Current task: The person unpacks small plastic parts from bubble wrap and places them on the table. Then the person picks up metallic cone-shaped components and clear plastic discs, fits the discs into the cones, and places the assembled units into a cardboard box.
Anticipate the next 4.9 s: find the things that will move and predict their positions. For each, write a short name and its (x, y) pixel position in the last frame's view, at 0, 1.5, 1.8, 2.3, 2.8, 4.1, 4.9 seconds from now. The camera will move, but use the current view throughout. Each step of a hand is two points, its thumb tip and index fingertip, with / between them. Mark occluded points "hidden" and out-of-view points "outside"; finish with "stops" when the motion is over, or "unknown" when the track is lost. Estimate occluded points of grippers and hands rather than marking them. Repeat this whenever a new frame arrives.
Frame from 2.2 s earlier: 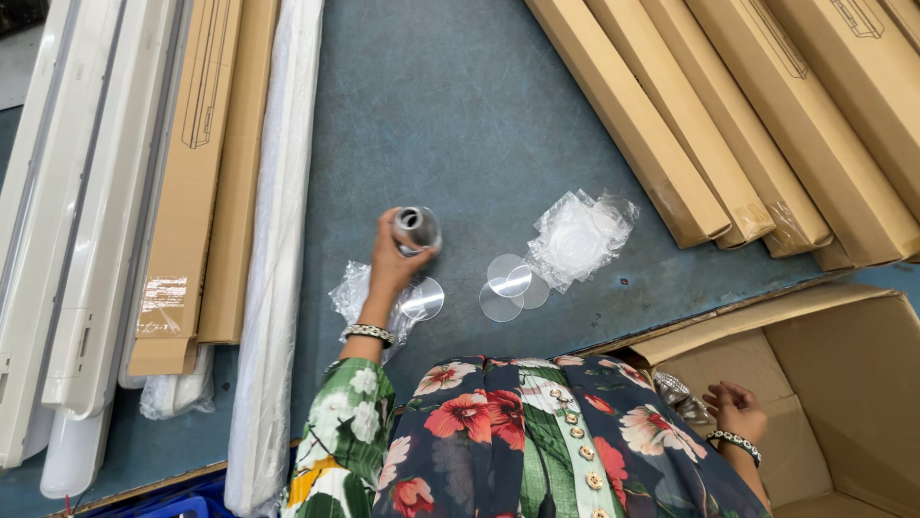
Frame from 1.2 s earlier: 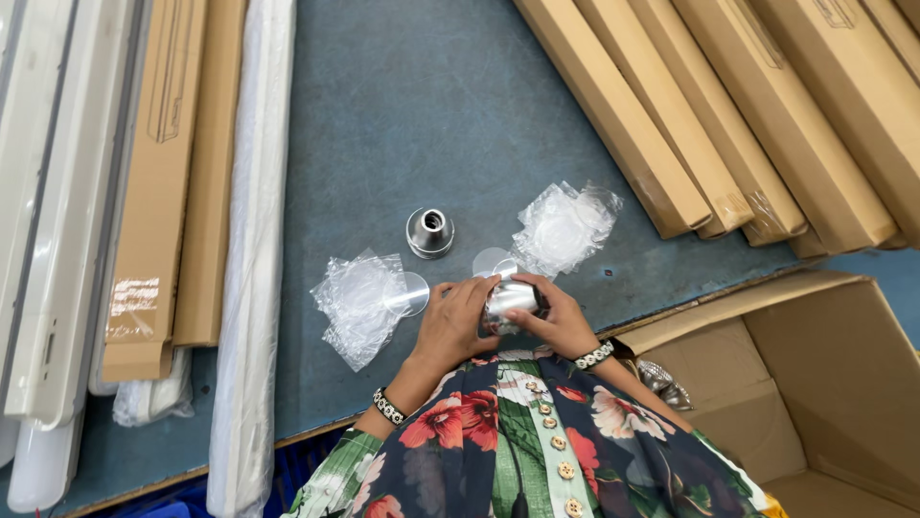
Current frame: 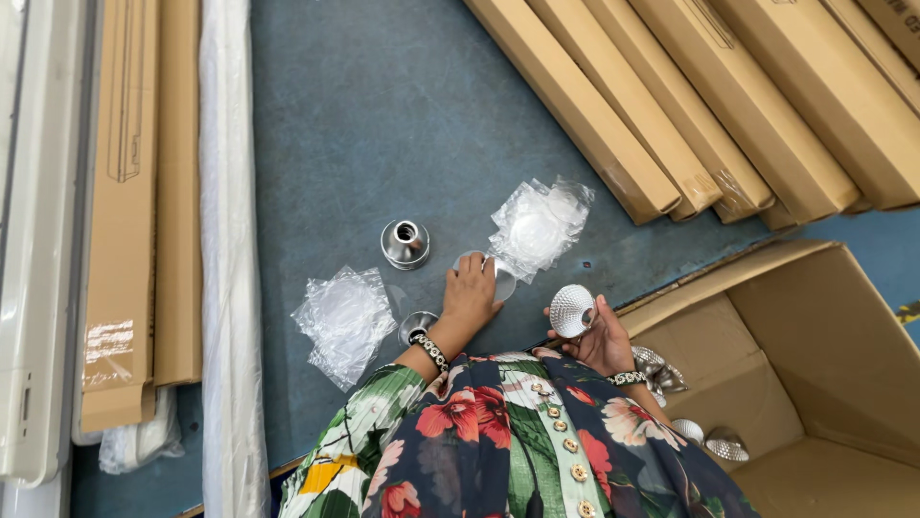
metallic cone reflector: (572, 311) (552, 309) (550, 309) (549, 311) (543, 315) (542, 341) (523, 348)
clear plastic disc: (493, 281) (523, 311) (525, 308) (526, 310) (520, 314) (541, 354) (520, 356)
left hand: (500, 304)/(490, 259) (541, 350)/(534, 278) (535, 347)/(528, 276) (532, 351)/(526, 279) (532, 353)/(524, 281) (535, 363)/(530, 311) (534, 355)/(536, 321)
right hand: (602, 295)/(560, 299) (555, 330)/(557, 276) (548, 347)/(554, 285) (545, 350)/(552, 292) (543, 351)/(548, 283) (548, 361)/(551, 327) (548, 357)/(549, 333)

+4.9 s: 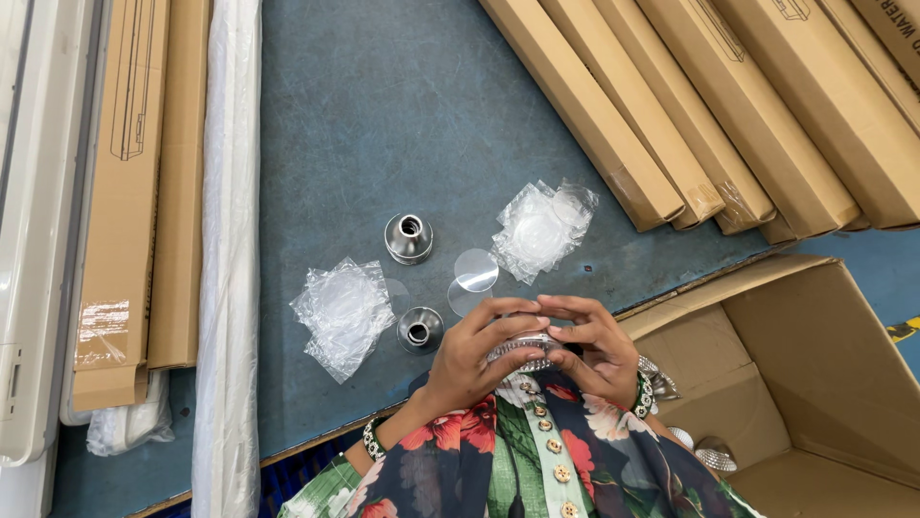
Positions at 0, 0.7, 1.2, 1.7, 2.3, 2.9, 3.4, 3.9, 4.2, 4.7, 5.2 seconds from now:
metallic cone reflector: (526, 347) (698, 305) (657, 392) hidden hidden hidden hidden hidden hidden hidden hidden
metallic cone reflector: (420, 327) (423, 327) (424, 327) (422, 299) (496, 343) (555, 296) (544, 309) (569, 313) (566, 315) (567, 311) (567, 328)
clear plastic disc: (523, 355) (694, 317) hidden hidden hidden hidden hidden hidden hidden hidden hidden
clear plastic disc: (387, 299) (387, 299) (387, 299) (387, 299) (387, 299) (393, 301) (398, 284) (503, 315) (513, 325) (495, 323) (533, 333)
left hand: (537, 355)/(540, 321) (473, 309)/(465, 278) (431, 363)/(426, 307) (440, 315)/(412, 280) (493, 374)/(479, 305) (401, 323)/(394, 275) (424, 306)/(401, 253) (484, 320)/(487, 300) (505, 364)/(509, 294) (476, 329)/(506, 287) (532, 382)/(541, 314)
right hand: (550, 357)/(553, 333) (731, 306)/(701, 284) (653, 382)/(670, 385) (714, 300)/(724, 300) (502, 371)/(493, 313) (567, 304)/(553, 277) (581, 299)/(533, 289) (611, 295)/(543, 282) (611, 292)/(537, 287) (586, 330)/(580, 276) (569, 364)/(580, 302)

